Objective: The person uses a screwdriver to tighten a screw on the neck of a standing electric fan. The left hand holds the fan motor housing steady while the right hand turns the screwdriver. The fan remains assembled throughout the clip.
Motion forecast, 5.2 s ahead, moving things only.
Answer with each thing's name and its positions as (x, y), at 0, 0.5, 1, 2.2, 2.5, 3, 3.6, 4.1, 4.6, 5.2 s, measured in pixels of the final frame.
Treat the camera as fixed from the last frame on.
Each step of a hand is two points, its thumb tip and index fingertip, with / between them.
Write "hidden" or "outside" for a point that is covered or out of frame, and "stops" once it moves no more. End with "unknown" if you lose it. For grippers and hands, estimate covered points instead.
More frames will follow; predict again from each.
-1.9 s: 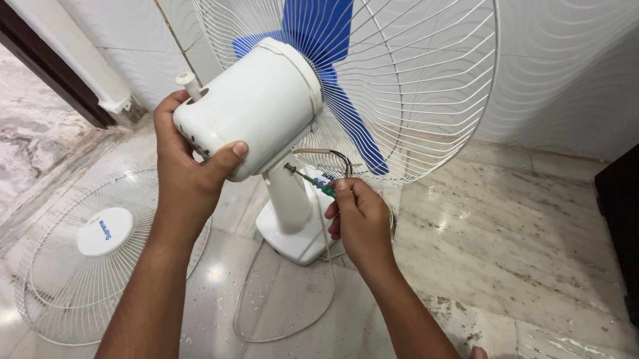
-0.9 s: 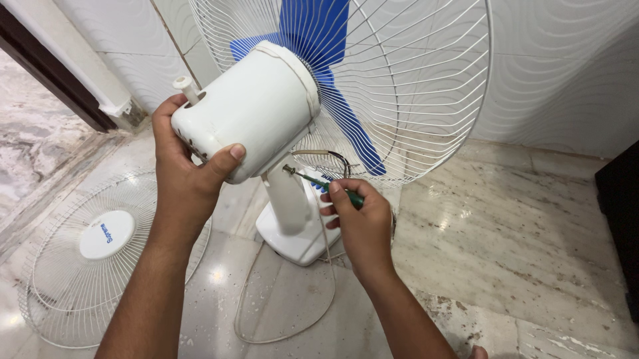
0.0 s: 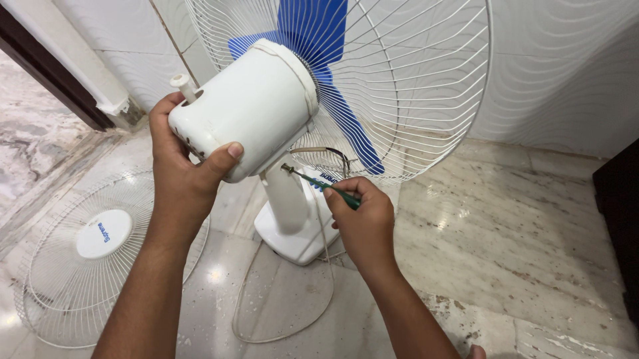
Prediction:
right hand: (328, 192)/(332, 193) (333, 182)/(322, 214) (325, 192)/(330, 196) (327, 187)/(330, 193) (342, 175)/(328, 211) (332, 192)/(336, 197) (337, 181)/(327, 213) (329, 196)/(337, 198) (337, 180)/(329, 193) (332, 190)/(334, 190)

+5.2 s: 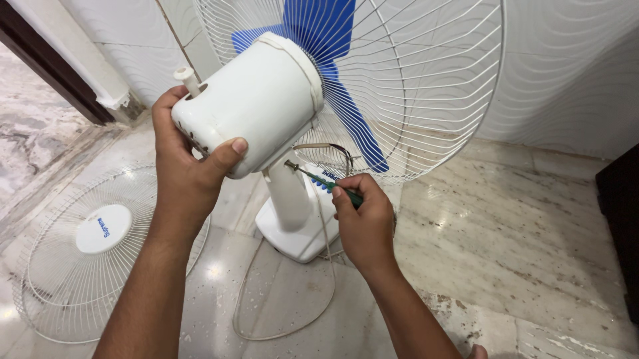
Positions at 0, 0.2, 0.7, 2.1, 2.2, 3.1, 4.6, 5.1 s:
right hand: (335, 189)/(337, 188) (332, 188)/(335, 186) (343, 181)/(330, 203) (333, 189)/(331, 200) (332, 190)/(336, 191) (344, 179)/(335, 202) (339, 180)/(332, 184) (338, 183)/(339, 182)

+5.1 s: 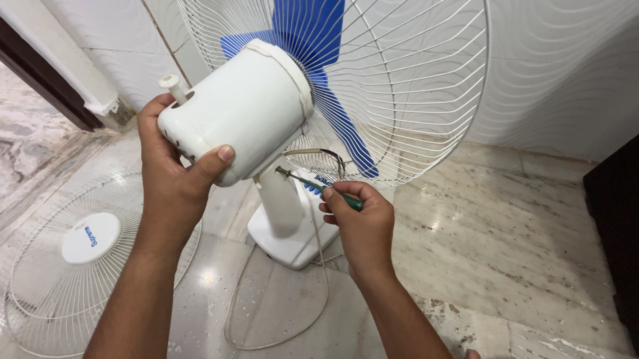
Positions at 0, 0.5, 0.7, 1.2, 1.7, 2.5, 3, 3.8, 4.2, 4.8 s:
right hand: (329, 189)/(331, 188) (332, 187)/(326, 213) (327, 193)/(330, 200) (332, 185)/(324, 207) (327, 196)/(335, 197) (332, 185)/(326, 213) (326, 199)/(334, 196) (328, 196)/(328, 196) (323, 194)/(325, 186) (333, 192)/(329, 186)

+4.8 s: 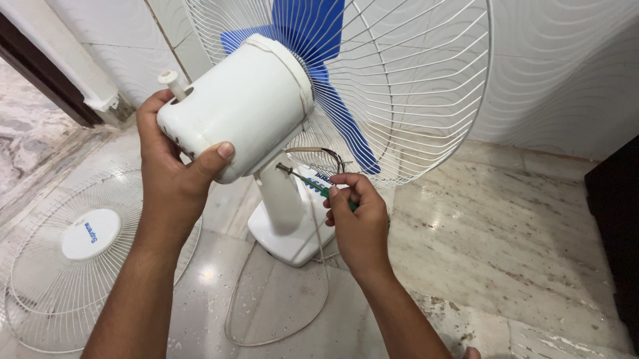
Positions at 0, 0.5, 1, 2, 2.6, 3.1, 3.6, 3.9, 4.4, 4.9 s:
green-handled screwdriver: (324, 190) (327, 189) (324, 189) (326, 190) (330, 186) (327, 189) (323, 195) (323, 196) (338, 230) (337, 248)
right hand: (334, 189)/(330, 183) (327, 188)/(333, 185) (332, 190)/(329, 183) (337, 185)/(328, 183) (329, 189)/(338, 181) (341, 187)/(331, 184) (329, 203)/(328, 189) (331, 204)/(330, 192) (345, 234)/(342, 231) (346, 257)/(344, 253)

